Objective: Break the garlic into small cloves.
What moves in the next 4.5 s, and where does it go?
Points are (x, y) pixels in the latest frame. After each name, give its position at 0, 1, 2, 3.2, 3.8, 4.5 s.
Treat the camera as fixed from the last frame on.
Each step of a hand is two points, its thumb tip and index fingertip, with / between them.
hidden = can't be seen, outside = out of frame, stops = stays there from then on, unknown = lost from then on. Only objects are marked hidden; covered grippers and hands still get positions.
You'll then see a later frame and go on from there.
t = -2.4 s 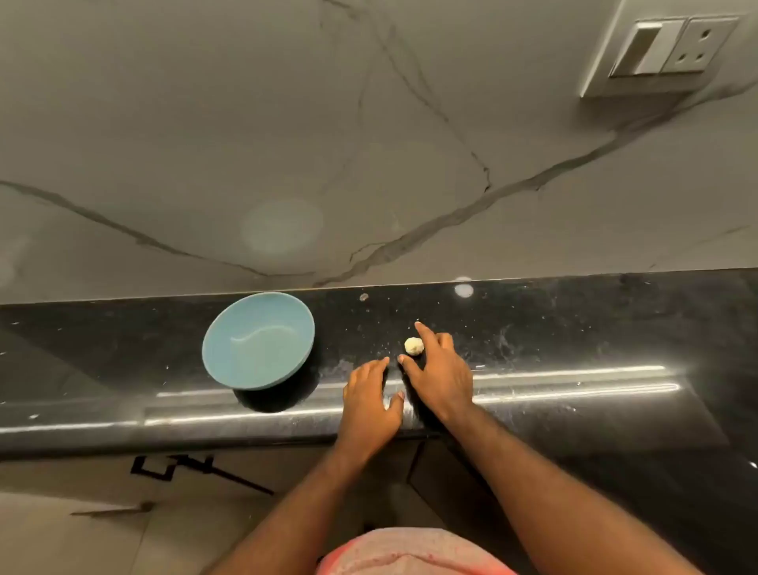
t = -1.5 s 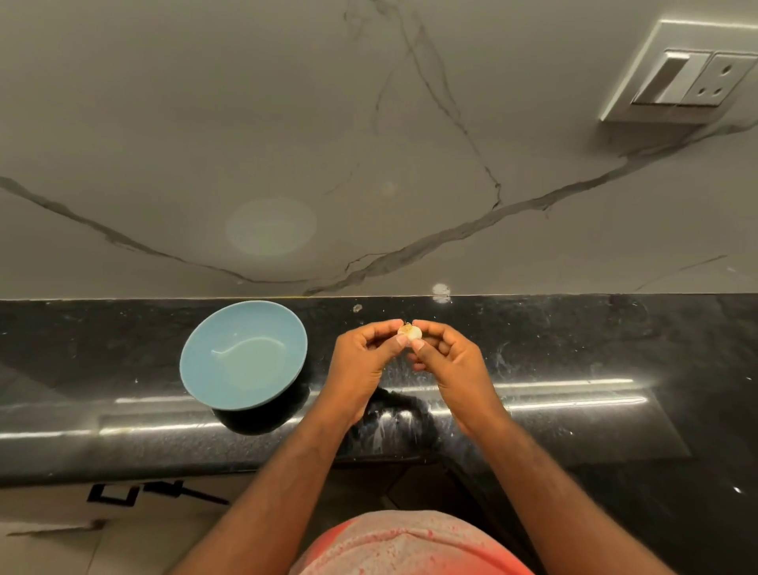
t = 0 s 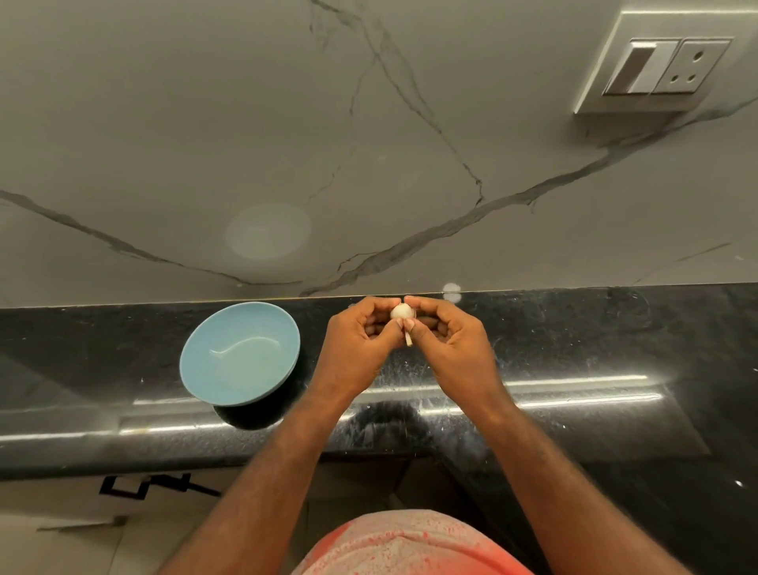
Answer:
small white garlic bulb: (403, 314) (409, 328) (416, 329) (413, 335) hidden hidden
left hand: (403, 320)/(405, 301) (411, 327)/(412, 314) (415, 332)/(421, 318) (419, 339)/(422, 329) (413, 342)/(421, 335) (418, 358)/(422, 355)
right hand: (407, 322)/(405, 300) (408, 337)/(403, 313) (418, 338)/(412, 313) (418, 347)/(412, 326) (413, 353)/(406, 330) (419, 370)/(410, 346)

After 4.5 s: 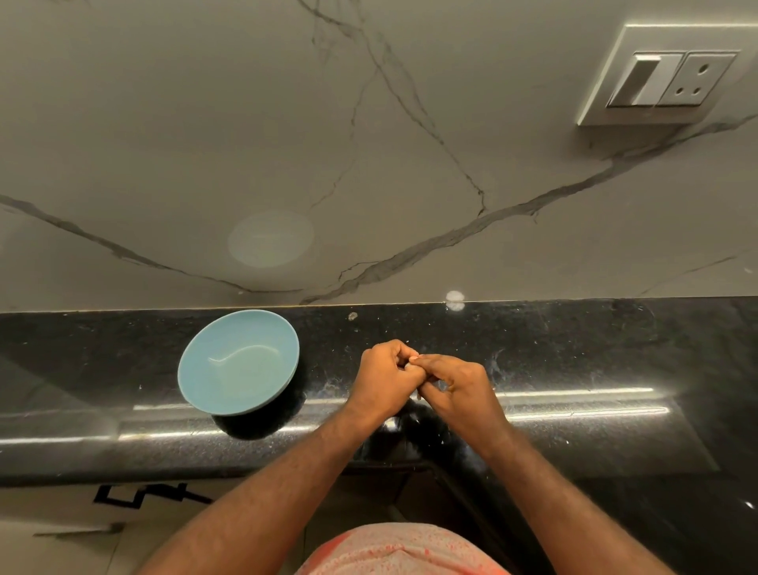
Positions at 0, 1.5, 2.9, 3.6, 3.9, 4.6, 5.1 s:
small white garlic bulb: hidden (417, 362) (416, 351) (414, 342) (416, 339) (412, 346) (413, 346)
left hand: (419, 370)/(423, 367) (416, 365)/(423, 350) (412, 356)/(414, 339) (413, 346)/(414, 329) (412, 342)/(416, 326) (413, 348)/(418, 333) (420, 347)/(422, 335)
right hand: (420, 382)/(410, 357) (419, 367)/(412, 348) (424, 350)/(414, 337) (420, 344)/(415, 324) (421, 346)/(418, 320) (421, 353)/(412, 330) (421, 352)/(412, 331)

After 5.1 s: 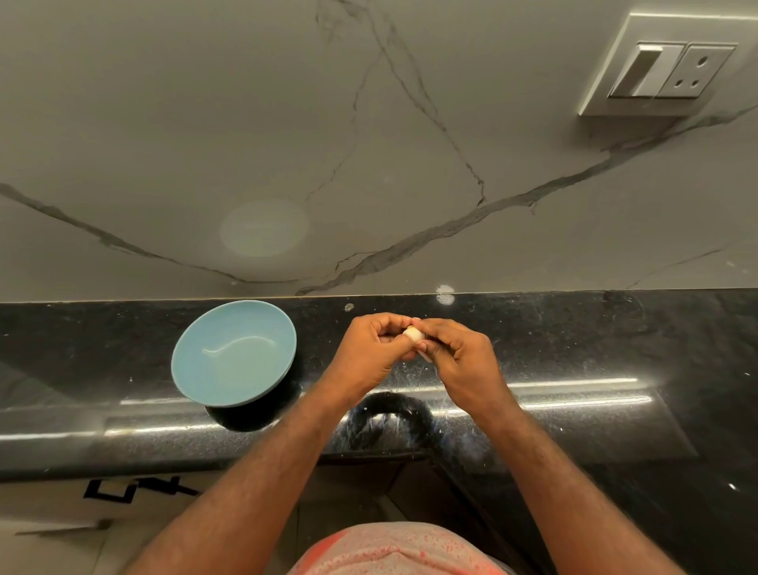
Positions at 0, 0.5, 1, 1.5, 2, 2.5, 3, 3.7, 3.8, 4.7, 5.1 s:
small white garlic bulb: (413, 336) (417, 338) (421, 341) (419, 344) (417, 348) (415, 351) (413, 345) (408, 358) (406, 362) (407, 373) (408, 371)
left hand: (420, 337)/(423, 324) (418, 340)/(426, 336) (430, 340)/(437, 329) (421, 349)/(431, 345) (415, 360)/(424, 359) (411, 353)/(419, 345) (409, 349)/(411, 342) (394, 357)/(402, 362) (390, 359)/(399, 367) (402, 377)/(407, 369) (395, 373)/(401, 367)
right hand: (421, 342)/(412, 320) (418, 347)/(410, 325) (425, 347)/(416, 326) (427, 349)/(413, 331) (423, 363)/(408, 347) (415, 360)/(409, 345) (414, 354)/(411, 333) (412, 363)/(406, 347) (410, 367)/(404, 352) (409, 376)/(409, 361) (414, 372)/(412, 357)

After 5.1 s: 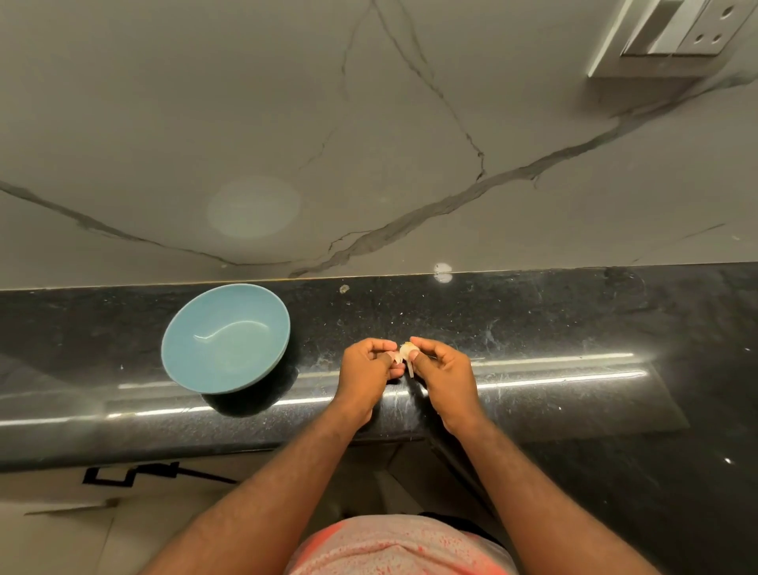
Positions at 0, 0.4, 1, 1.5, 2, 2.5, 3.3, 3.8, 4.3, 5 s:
small white garlic bulb: (405, 353) (411, 352) (414, 342) (414, 337) (412, 335) (410, 333) (421, 320) (427, 311) (438, 303) (441, 287)
left hand: (392, 355)/(398, 350) (411, 350)/(411, 344) (410, 341)/(423, 343) (407, 333)/(419, 344) (407, 333)/(419, 338) (411, 330)/(421, 333) (402, 336)/(418, 345) (412, 304)/(431, 301) (431, 296)/(443, 294) (432, 278)/(440, 270)
right hand: (412, 354)/(409, 339) (413, 353)/(411, 342) (419, 343)/(411, 334) (421, 338)/(413, 326) (419, 338)/(411, 328) (415, 340)/(414, 329) (417, 340)/(411, 330) (439, 307)/(433, 294) (442, 303)/(438, 290) (446, 280)/(439, 275)

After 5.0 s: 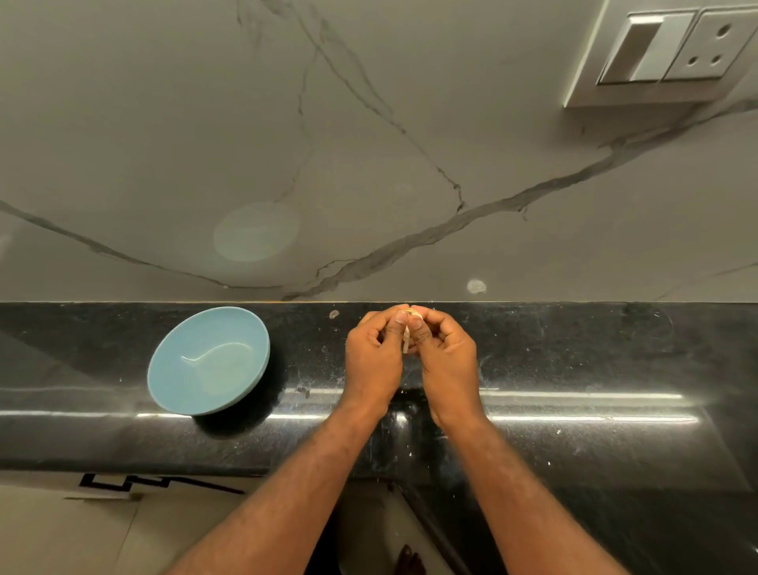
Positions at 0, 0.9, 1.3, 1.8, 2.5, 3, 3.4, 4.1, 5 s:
small white garlic bulb: (410, 324) (420, 310) (416, 314) (414, 306) (410, 296) (410, 316) (410, 301) hidden (407, 297)
left hand: (400, 314)/(411, 306) (410, 301)/(432, 308) (404, 301)/(426, 315) (403, 303)/(424, 306) (400, 290)/(423, 310) (397, 306)/(421, 309) (392, 291)/(418, 301) (408, 278)/(421, 303) (407, 291)/(419, 281)
right hand: (414, 317)/(409, 311) (429, 302)/(424, 308) (425, 301)/(416, 308) (417, 301)/(417, 307) (418, 291)/(410, 301) (407, 314)/(414, 332) (406, 291)/(415, 314) (423, 276)/(413, 311) (426, 282)/(401, 295)

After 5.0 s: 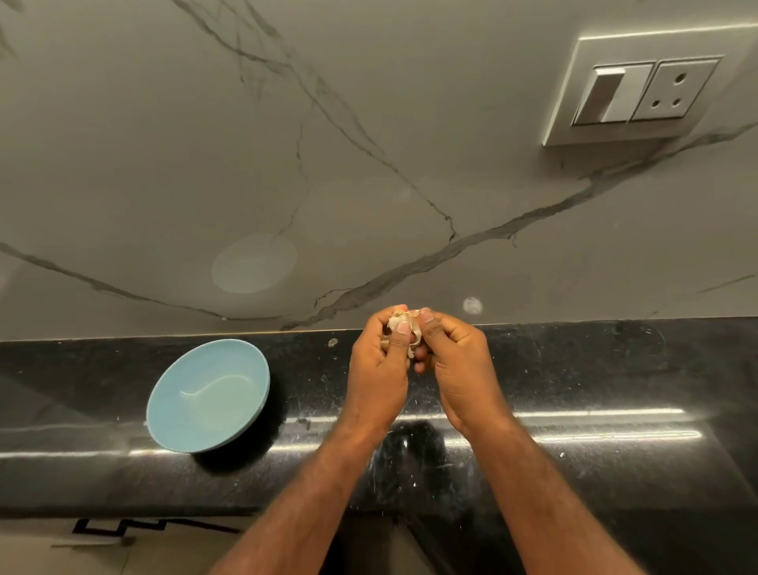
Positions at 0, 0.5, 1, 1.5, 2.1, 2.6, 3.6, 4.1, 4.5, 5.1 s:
small white garlic bulb: (405, 326) (400, 355) (400, 369) (401, 365) (400, 372) (403, 373) (403, 376) (401, 367) (401, 378) (403, 362)
left hand: (405, 320)/(416, 310) (400, 342)/(407, 345) (397, 352)/(403, 363) (396, 349)/(406, 354) (403, 360)/(409, 362) (405, 358)/(410, 362) (404, 361)/(412, 363) (397, 352)/(408, 354) (401, 364)/(408, 364) (403, 352)/(404, 352)
right hand: (423, 311)/(399, 324) (410, 352)/(402, 342) (402, 365)/(403, 356) (409, 360)/(405, 350) (409, 370)/(407, 363) (411, 367)/(408, 359) (410, 367)/(409, 362) (404, 355)/(407, 353) (407, 367)/(401, 359) (414, 351)/(413, 346)

